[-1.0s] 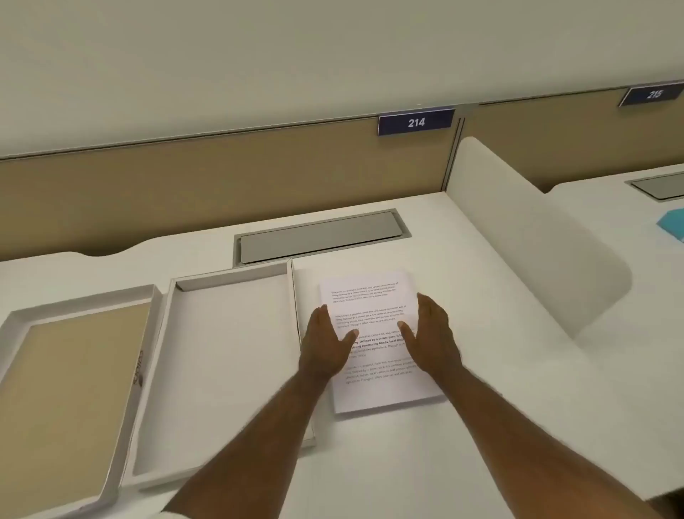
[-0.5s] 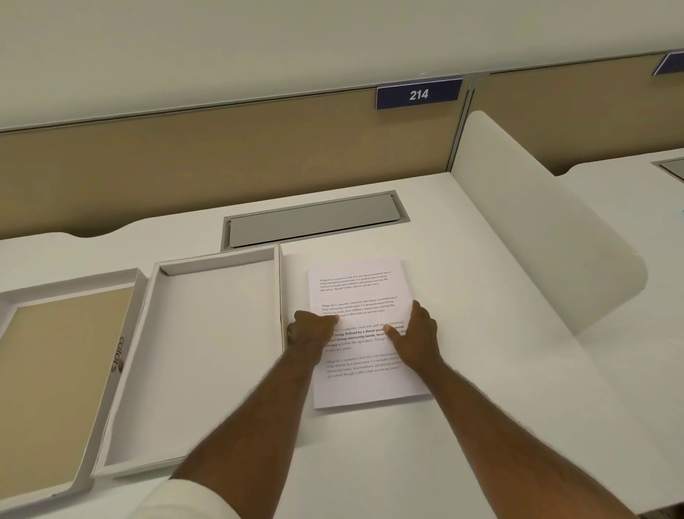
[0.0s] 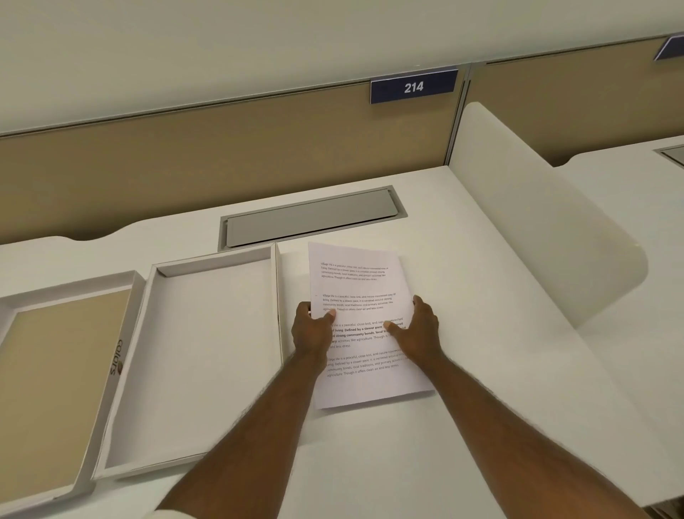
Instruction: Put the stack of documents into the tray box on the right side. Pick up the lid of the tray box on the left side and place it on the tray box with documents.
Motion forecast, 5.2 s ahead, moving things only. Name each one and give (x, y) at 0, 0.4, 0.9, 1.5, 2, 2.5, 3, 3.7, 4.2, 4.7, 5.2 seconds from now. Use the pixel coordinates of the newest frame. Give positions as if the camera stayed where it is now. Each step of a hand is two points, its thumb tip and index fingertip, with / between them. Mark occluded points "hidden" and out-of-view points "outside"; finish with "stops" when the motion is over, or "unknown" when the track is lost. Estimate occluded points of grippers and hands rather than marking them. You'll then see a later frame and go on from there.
stack of printed documents: (363, 324) (368, 292) (357, 276) (351, 270) (240, 308) (204, 333) (206, 337) (205, 343) (203, 342) (190, 354) (190, 354)
left hand: (331, 312)/(322, 308) (334, 294)/(323, 286) (320, 268)/(288, 239) (298, 271)/(297, 265) (185, 301)/(185, 313) (156, 324)/(156, 335) (163, 331)/(162, 338) (164, 359)/(164, 336) (167, 359)/(162, 327) (118, 356)/(115, 327) outside
right hand: (386, 322)/(417, 299) (399, 273)/(412, 270) (391, 265)/(418, 239) (400, 270)/(405, 257) (288, 291)/(291, 291) (247, 316)/(256, 313) (246, 322)/(262, 317) (241, 336)/(260, 323) (227, 339)/(254, 312) (157, 341)/(161, 308) (47, 390)/(72, 337)

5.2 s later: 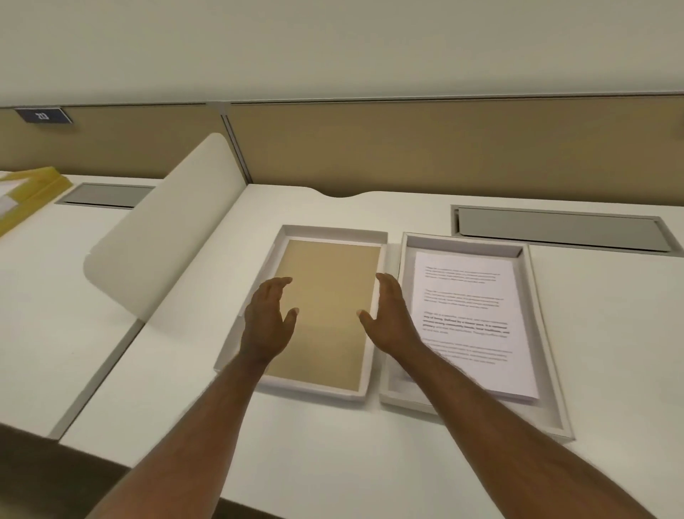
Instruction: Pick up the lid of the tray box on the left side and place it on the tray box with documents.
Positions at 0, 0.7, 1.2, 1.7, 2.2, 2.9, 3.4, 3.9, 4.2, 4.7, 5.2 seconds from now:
green and white box lid with brown inside: (318, 308) (307, 307) (327, 249) (385, 215) (459, 98) (469, 191) (466, 265) (462, 293) (467, 301) (462, 319) (461, 322)
left hand: (294, 312)/(288, 282) (224, 336)/(233, 316) (245, 298)/(249, 269) (328, 282)/(334, 249) (458, 252)/(450, 226) (381, 226)/(364, 219) (403, 252)/(405, 253) (400, 275)/(393, 264) (402, 282)/(397, 269) (401, 304)/(396, 284) (420, 316)/(411, 291)
right hand: (361, 309)/(380, 274) (363, 340)/(369, 307) (407, 296)/(405, 253) (477, 246)/(478, 221) (406, 197)/(441, 178) (576, 242)/(559, 206) (549, 259)/(542, 255) (533, 277)/(542, 267) (539, 291)/(547, 278) (537, 315)/(542, 299) (520, 322)/(529, 301)

